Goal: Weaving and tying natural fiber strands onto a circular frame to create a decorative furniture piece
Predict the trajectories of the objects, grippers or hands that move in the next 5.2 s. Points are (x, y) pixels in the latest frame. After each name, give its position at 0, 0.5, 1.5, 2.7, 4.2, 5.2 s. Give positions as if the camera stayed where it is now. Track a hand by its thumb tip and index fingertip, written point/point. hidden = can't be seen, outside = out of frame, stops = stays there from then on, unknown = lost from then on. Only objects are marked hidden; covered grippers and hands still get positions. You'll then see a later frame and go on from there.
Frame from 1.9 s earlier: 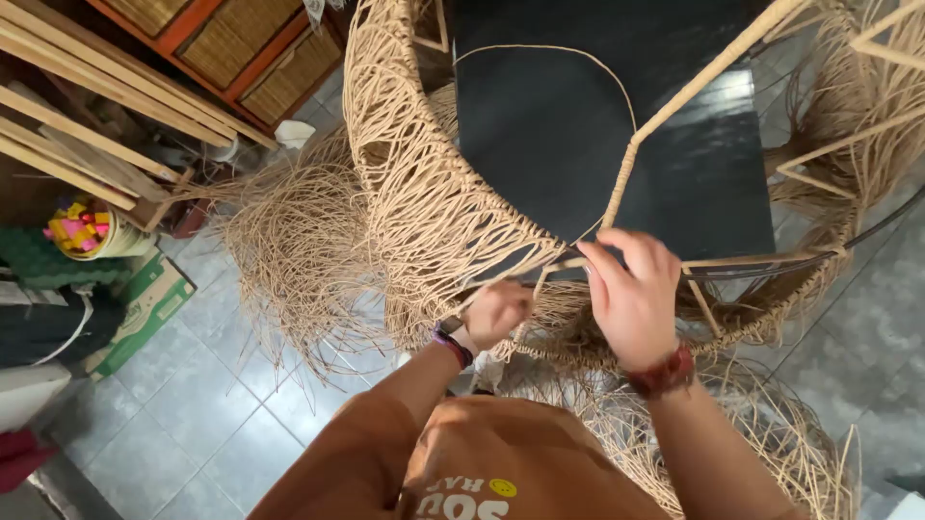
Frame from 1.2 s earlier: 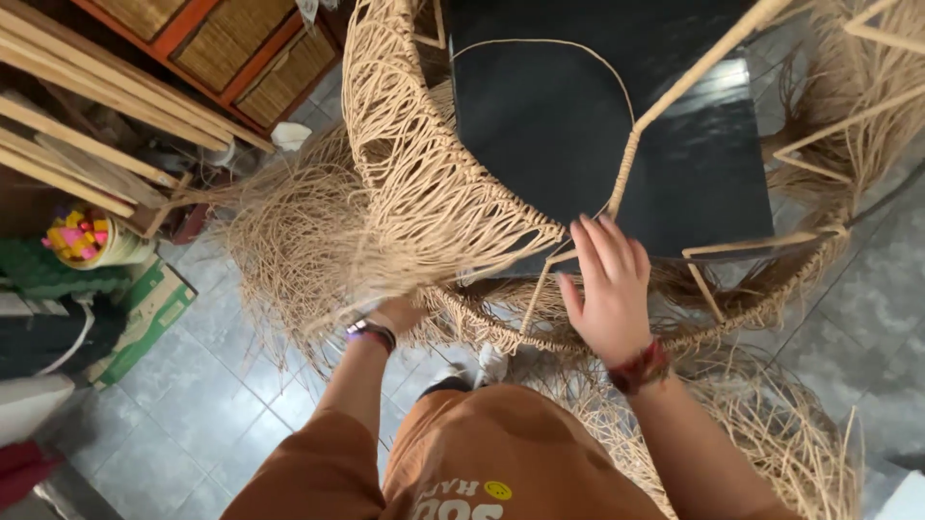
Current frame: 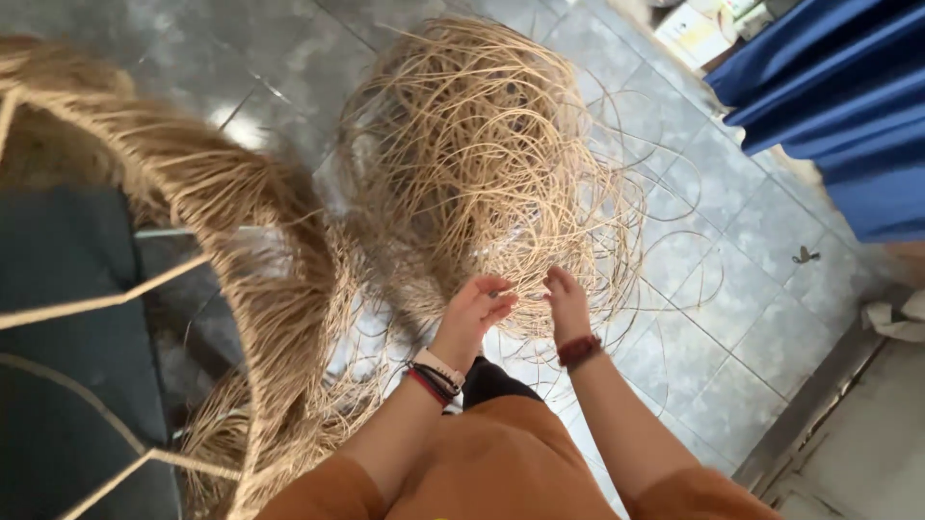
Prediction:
tan fiber strand: hidden (574, 230) (553, 276) (640, 297) (650, 383) (646, 400)
left hand: (492, 297)/(501, 282) (540, 266)/(562, 291) (539, 308)/(544, 317) (605, 334)/(615, 320) (637, 431)/(620, 441) (621, 339)/(646, 308)
right hand: (551, 280)/(550, 266) (581, 232)/(575, 243) (582, 262)/(565, 265) (651, 303)/(632, 319) (670, 373)/(637, 344) (655, 421)/(637, 454)

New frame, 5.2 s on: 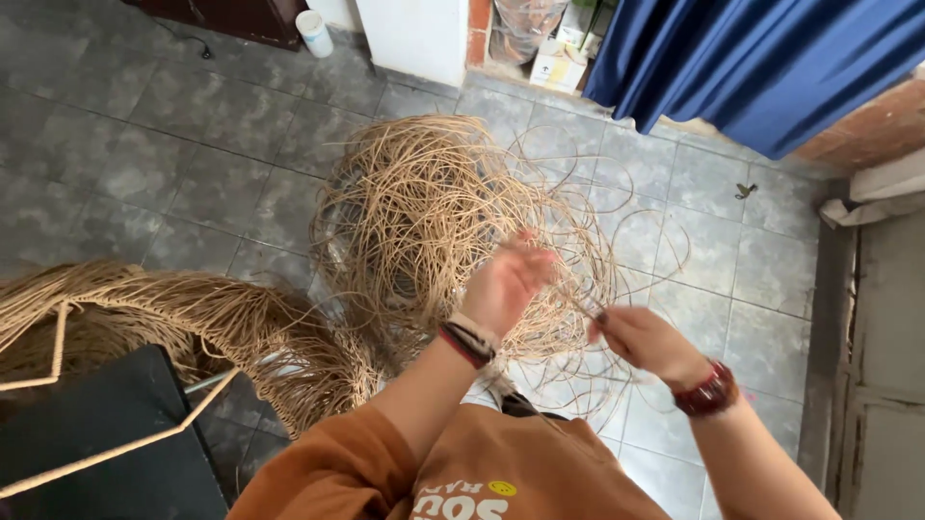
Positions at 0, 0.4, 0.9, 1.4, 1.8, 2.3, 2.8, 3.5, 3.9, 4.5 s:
tan fiber strand: (575, 300) (577, 273) (599, 293) (571, 302) (582, 308) (600, 293) (613, 286) (635, 288) (600, 248) (592, 279)
left hand: (530, 261)/(536, 234) (533, 281)/(550, 295) (515, 280)/(536, 284) (558, 276)/(584, 278) (588, 328)/(583, 330) (542, 252)/(558, 273) (554, 240)/(575, 229) (570, 327)/(578, 340) (565, 337)/(570, 314) (560, 250)/(581, 257)
right hand: (598, 318)/(599, 350) (617, 269)/(593, 278) (653, 303)/(636, 313) (607, 343)/(591, 344) (586, 286)/(560, 283) (614, 323)/(585, 333) (618, 331)/(607, 358) (626, 303)/(599, 299) (592, 314)/(575, 332) (583, 320)/(554, 329)

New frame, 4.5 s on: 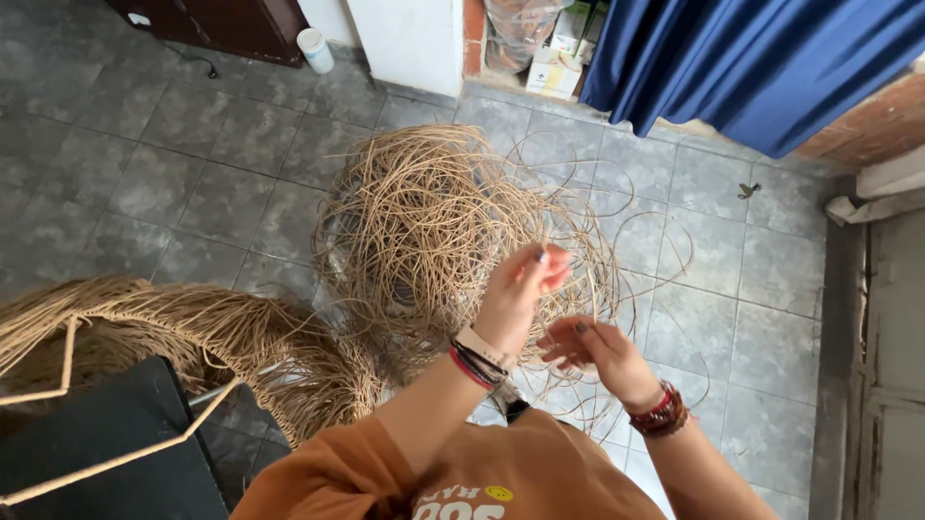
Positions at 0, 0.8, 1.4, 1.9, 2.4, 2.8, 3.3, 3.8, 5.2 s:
tan fiber strand: (578, 282) (581, 313) (548, 348) (447, 414) outside outside outside outside outside
left hand: (542, 253)/(564, 259) (476, 229)/(495, 224) (560, 368)/(545, 313) (484, 440)/(404, 424) outside outside outside outside outside
right hand: (573, 323)/(544, 332) (632, 349)/(616, 366) (555, 358)/(553, 357) (468, 407)/(453, 405) outside outside outside outside outside

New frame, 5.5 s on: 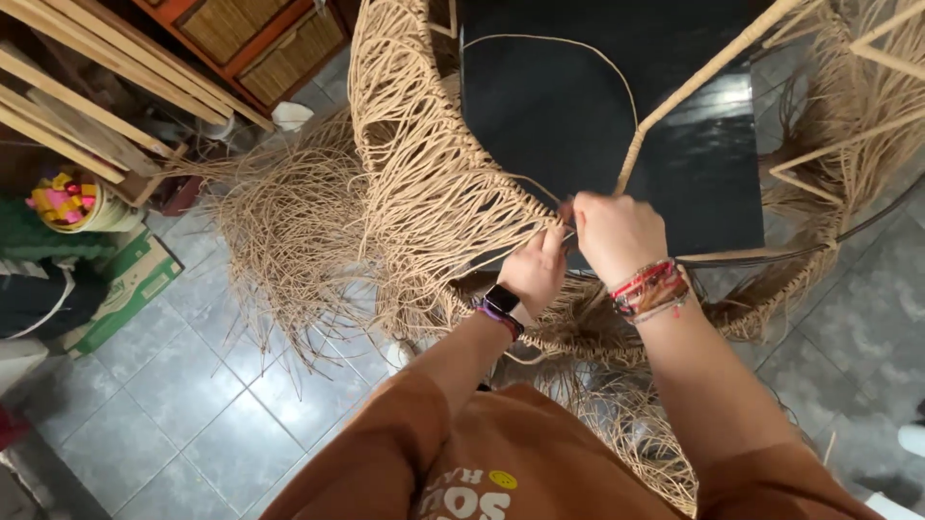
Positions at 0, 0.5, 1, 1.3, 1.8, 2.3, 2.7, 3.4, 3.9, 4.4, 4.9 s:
tan fiber strand: (546, 194) (574, 273) (555, 190) (542, 180) (561, 248) (552, 254) (553, 265) (537, 290) (545, 289) (542, 277) (528, 297)
left hand: (561, 258)/(563, 226) (555, 346)/(553, 341) (586, 262)/(586, 251) (565, 250)/(586, 226) (564, 318)/(560, 307) (533, 321)/(549, 301) (550, 323)/(561, 328) (503, 393)/(496, 398) (536, 355)/(531, 353) (517, 361)/(507, 358) (480, 353)/(470, 357)
right hand: (583, 207)/(586, 226) (578, 301)/(551, 298) (593, 296)/(599, 280) (591, 296)/(586, 289) (583, 294)/(570, 295) (561, 292)/(554, 281) (553, 288)/(544, 278) (563, 283)/(540, 277) (585, 273)/(532, 280) (572, 277)/(533, 277) (559, 276)/(522, 270)

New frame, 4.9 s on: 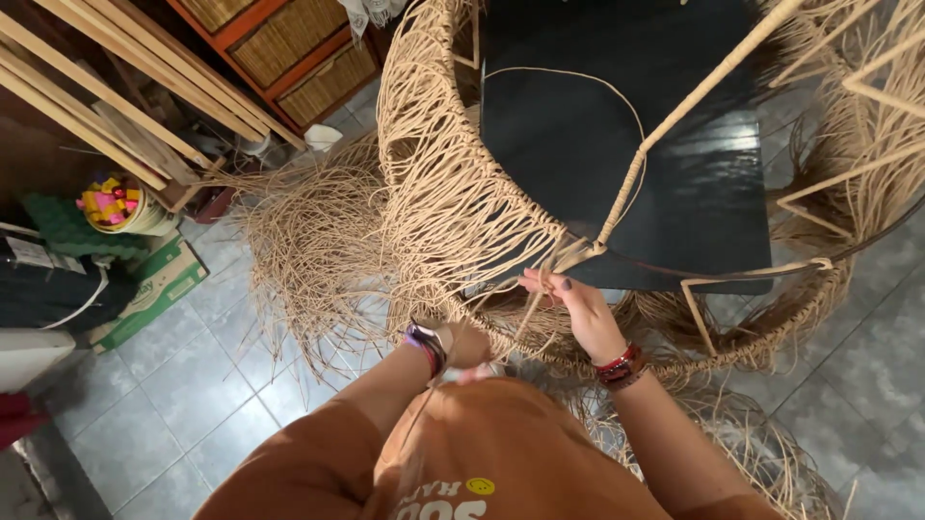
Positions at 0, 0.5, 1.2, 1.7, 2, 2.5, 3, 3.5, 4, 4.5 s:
tan fiber strand: (532, 303) (537, 276) (569, 252) (567, 218) (566, 227) (542, 276) (542, 271) (489, 283) hidden hidden
left hand: (483, 358)/(473, 361) (504, 337)/(502, 309) (567, 210)/(572, 210) (570, 143)/(573, 150) (570, 136)/(571, 143) (529, 297)/(547, 313) (535, 287)/(543, 289) (447, 331)/(454, 308) outside outside
right hand: (559, 277)/(526, 272) (527, 296)/(520, 269) (582, 285)/(563, 287) (568, 294)/(552, 303) (566, 298)/(552, 306) (506, 330)/(509, 348) (567, 236)/(570, 234) (590, 322)/(588, 295) outside outside

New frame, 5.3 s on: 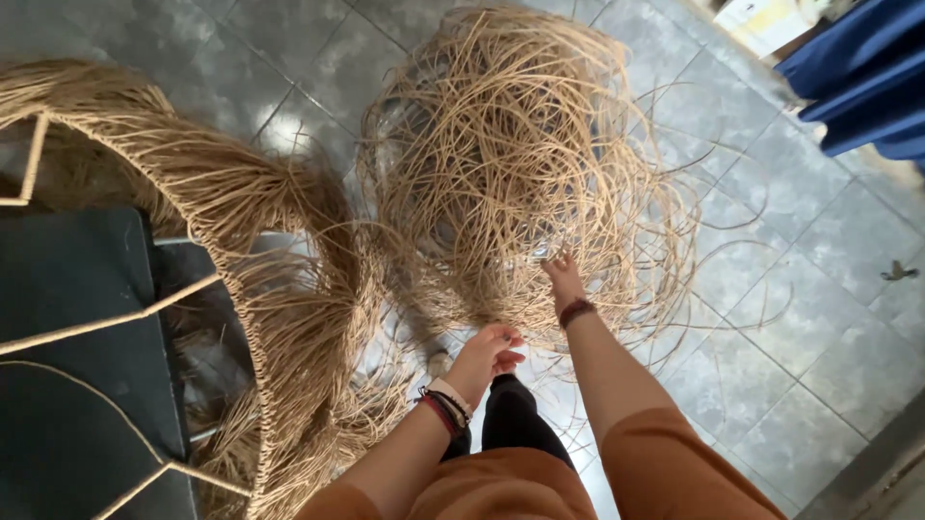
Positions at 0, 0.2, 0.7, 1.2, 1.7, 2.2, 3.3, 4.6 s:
tan fiber strand: hidden (560, 254) (615, 377) (595, 374) (687, 396) (641, 399) (753, 407) (599, 459)
left hand: (506, 341)/(514, 336) (492, 349)/(501, 346) (567, 269)/(589, 271) (572, 437)/(593, 434) (560, 296)/(588, 304) (635, 381)/(642, 401) (567, 301)/(563, 289) (482, 423)/(500, 419)
right hand: (544, 263)/(565, 259) (556, 258)/(551, 257) (643, 417)/(620, 427) (577, 298)/(559, 298) (693, 425)/(663, 418) (662, 411)/(612, 403) (786, 467)/(758, 470) (767, 441)/(723, 441)

